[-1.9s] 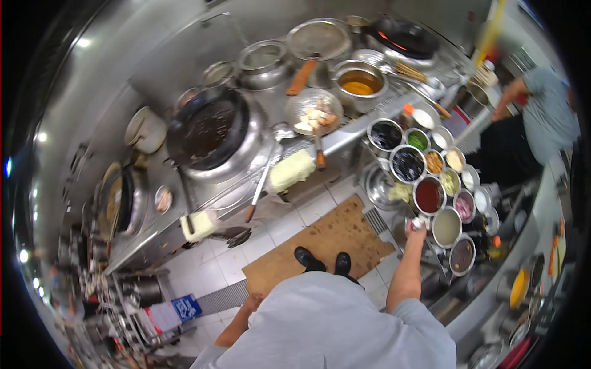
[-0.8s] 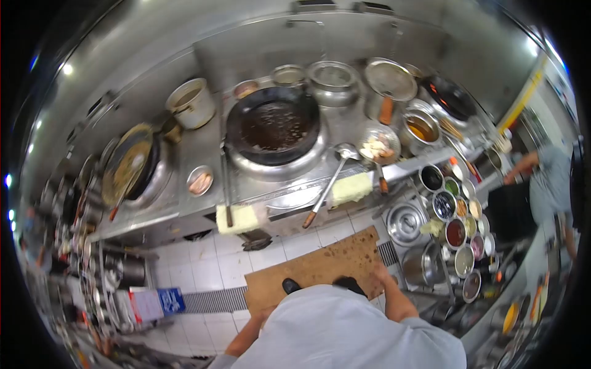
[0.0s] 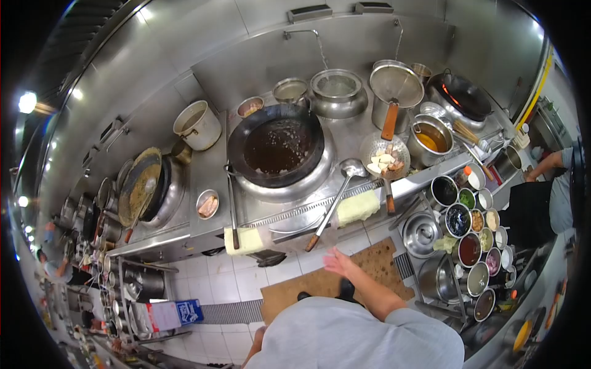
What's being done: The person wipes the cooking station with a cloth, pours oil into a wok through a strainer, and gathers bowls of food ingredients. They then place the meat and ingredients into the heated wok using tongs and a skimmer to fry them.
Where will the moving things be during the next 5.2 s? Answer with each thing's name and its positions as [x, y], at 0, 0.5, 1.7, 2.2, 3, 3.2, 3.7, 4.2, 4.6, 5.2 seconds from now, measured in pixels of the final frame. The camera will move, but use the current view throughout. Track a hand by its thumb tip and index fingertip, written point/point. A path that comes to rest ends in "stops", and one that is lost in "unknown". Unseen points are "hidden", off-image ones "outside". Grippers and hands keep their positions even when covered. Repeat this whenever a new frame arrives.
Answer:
long steel ladle with wooden grip: [336, 201] [334, 201] [308, 42] [351, 163] [334, 203] stops
left hand: [270, 325]/[269, 328] [265, 315]/[266, 315] [260, 292]/[262, 297] [245, 296]/[247, 300] [267, 340]/[267, 339] [262, 337]/[264, 338] [229, 264]/[233, 262] [254, 283]/[259, 280] [259, 305]/[260, 301] [288, 280]/[293, 276]
right hand: [334, 246]/[328, 249] [312, 233]/[316, 235] [293, 49]/[294, 51] [339, 197]/[343, 193] [316, 240]/[329, 228] [342, 281]/[341, 279] [379, 321]/[380, 317] [356, 315]/[358, 308] [354, 300]/[355, 297] [355, 337]/[356, 334]

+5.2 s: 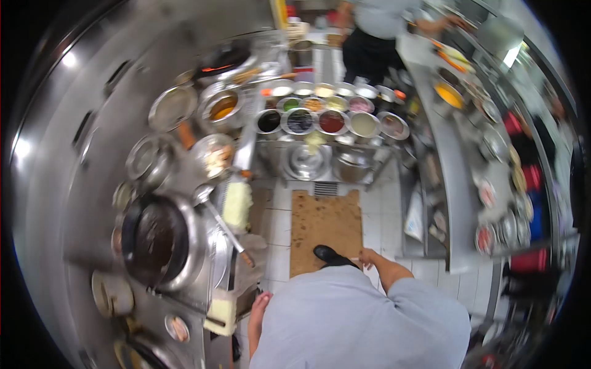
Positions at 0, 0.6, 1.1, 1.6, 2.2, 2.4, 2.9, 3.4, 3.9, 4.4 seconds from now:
shallow steel bowl with white starch: [486, 192] [486, 192] [486, 192] [486, 192] [486, 192] [486, 192] [487, 194] [433, 188] [365, 147] [327, 199]
left hand: [266, 295]/[267, 289] [300, 269]/[305, 269] [292, 274]/[295, 272] [306, 282]/[313, 280] [270, 228]/[251, 227] [267, 216]/[249, 216] [313, 243]/[312, 237] [360, 205]/[358, 203] [351, 148]/[350, 152] [320, 209]/[317, 209]
right hand: [360, 257]/[358, 255] [356, 252]/[356, 250] [358, 249]/[358, 249] [450, 211]/[457, 202] [480, 203]/[475, 208] [486, 211]/[478, 213] [487, 198]/[485, 204] [442, 197]/[445, 190] [414, 127]/[414, 124] [408, 121]/[415, 124]

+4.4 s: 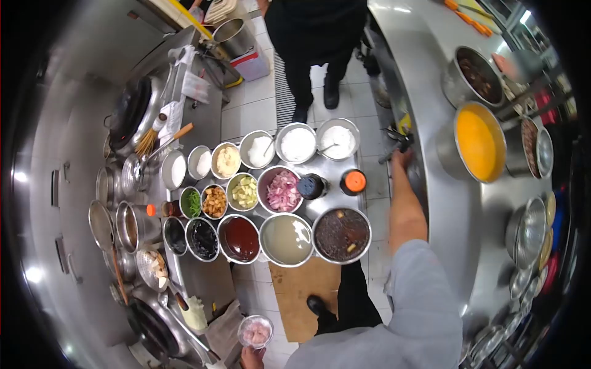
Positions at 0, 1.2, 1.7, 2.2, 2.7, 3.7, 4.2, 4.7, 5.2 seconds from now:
shallow steel bowl with white starch: [256, 331] outside outside outside outside outside outside outside outside
metal tongs with black grips: [397, 148] [200, 348] outside outside outside outside outside outside outside
left hand: [250, 343]/[250, 337] outside outside outside outside outside outside outside outside
right hand: [396, 145]/[409, 146] [216, 354]/[206, 347] outside outside outside outside outside outside outside

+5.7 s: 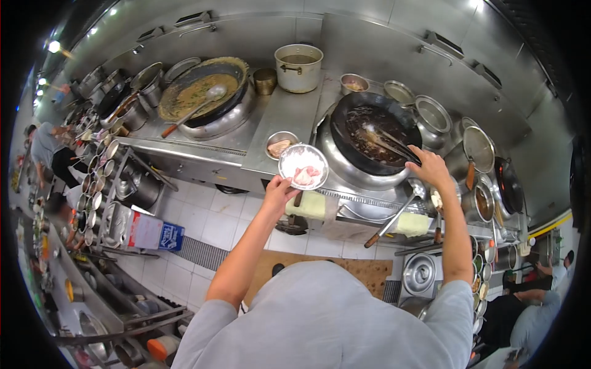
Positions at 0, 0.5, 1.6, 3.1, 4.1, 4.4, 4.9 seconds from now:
shallow steel bowl with white starch: [303, 167] [322, 158] [323, 166] [303, 167] [316, 189] [306, 197] [357, 236]
metal tongs with black grips: [392, 144] [370, 153] [357, 162] [360, 163] [404, 152] [418, 186] [412, 277]
left hand: [290, 176]/[287, 180] [306, 169]/[302, 172] [307, 177]/[302, 182] [290, 178]/[287, 183] [298, 198]/[298, 198] [290, 208]/[289, 212] [331, 230]/[328, 232]
right hand: [409, 162]/[412, 144] [400, 173]/[397, 154] [389, 177]/[384, 157] [390, 177]/[385, 156] [408, 168]/[417, 160] [411, 204]/[411, 200] [390, 289]/[395, 289]

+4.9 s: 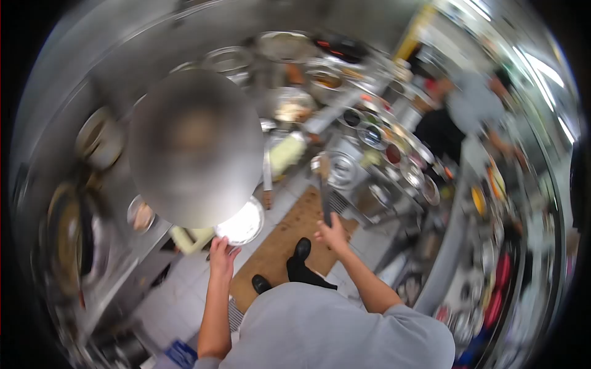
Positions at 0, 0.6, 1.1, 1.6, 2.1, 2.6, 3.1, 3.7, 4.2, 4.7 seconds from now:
shallow steel bowl with white starch: [240, 222] [411, 264] [464, 283] [478, 278] hidden hidden hidden hidden hidden hidden
metal tongs with black grips: [324, 192] [373, 288] [382, 280] [379, 259] [315, 188] [192, 226] [175, 273] [154, 264] [157, 295] [156, 254]
mesh skimmer with wooden handle: [287, 54] [287, 54] [287, 54] [287, 54] [287, 54] [287, 54] [286, 41] [193, 105] [191, 141] [187, 147]
left hand: [226, 236]/[225, 239] [384, 259]/[381, 261] [450, 276]/[448, 279] [393, 243]/[389, 242] [335, 203]/[336, 205] [195, 222]/[199, 222] [175, 271]/[181, 268] [155, 263]/[160, 261] [158, 293]/[162, 291] [156, 253]/[162, 245]
right hand: [319, 219]/[323, 213] [370, 301]/[375, 300] [381, 295]/[383, 291] [381, 273]/[382, 272] [330, 215]/[331, 196] [310, 92]/[308, 92] [291, 68]/[292, 67] [267, 131]/[253, 112] [227, 210]/[228, 182] [194, 235]/[178, 211]

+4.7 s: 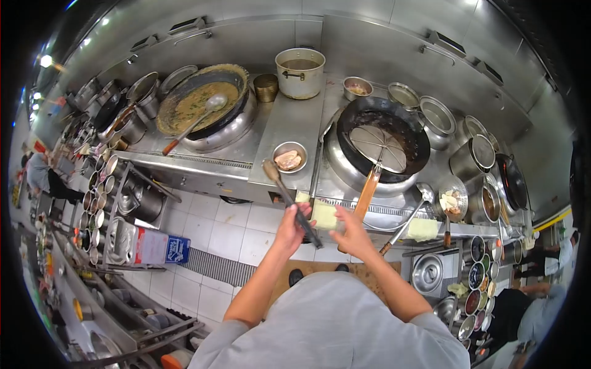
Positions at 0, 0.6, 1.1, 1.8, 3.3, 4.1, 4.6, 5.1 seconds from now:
metal tongs with black grips: [291, 203] [304, 161] [300, 151] [301, 157] [422, 160] [357, 177] [289, 156] [299, 150]
mesh skimmer with wooden handle: [377, 157] [377, 157] [377, 157] [377, 157] [388, 120] [381, 129] stops
raw pork belly slice: [286, 158] [286, 158] [286, 158] [289, 154] [400, 144] hidden hidden hidden
raw pork belly slice: [291, 163] [291, 163] [291, 163] [291, 163] [291, 163] [291, 163] [281, 155] [284, 138]
left hand: [293, 204]/[302, 203] [254, 237]/[259, 232] [240, 261]/[241, 257] [264, 254]/[266, 251] [381, 151]/[382, 152] [355, 155]/[362, 152] [344, 153]/[353, 146] [347, 146]/[359, 145]
right hand: [337, 226]/[346, 199] [318, 168]/[315, 155] [313, 159]/[312, 148] [312, 157]/[312, 152] [446, 174]/[440, 165] [358, 184]/[364, 171] [298, 160]/[302, 157] [318, 168]/[318, 162]

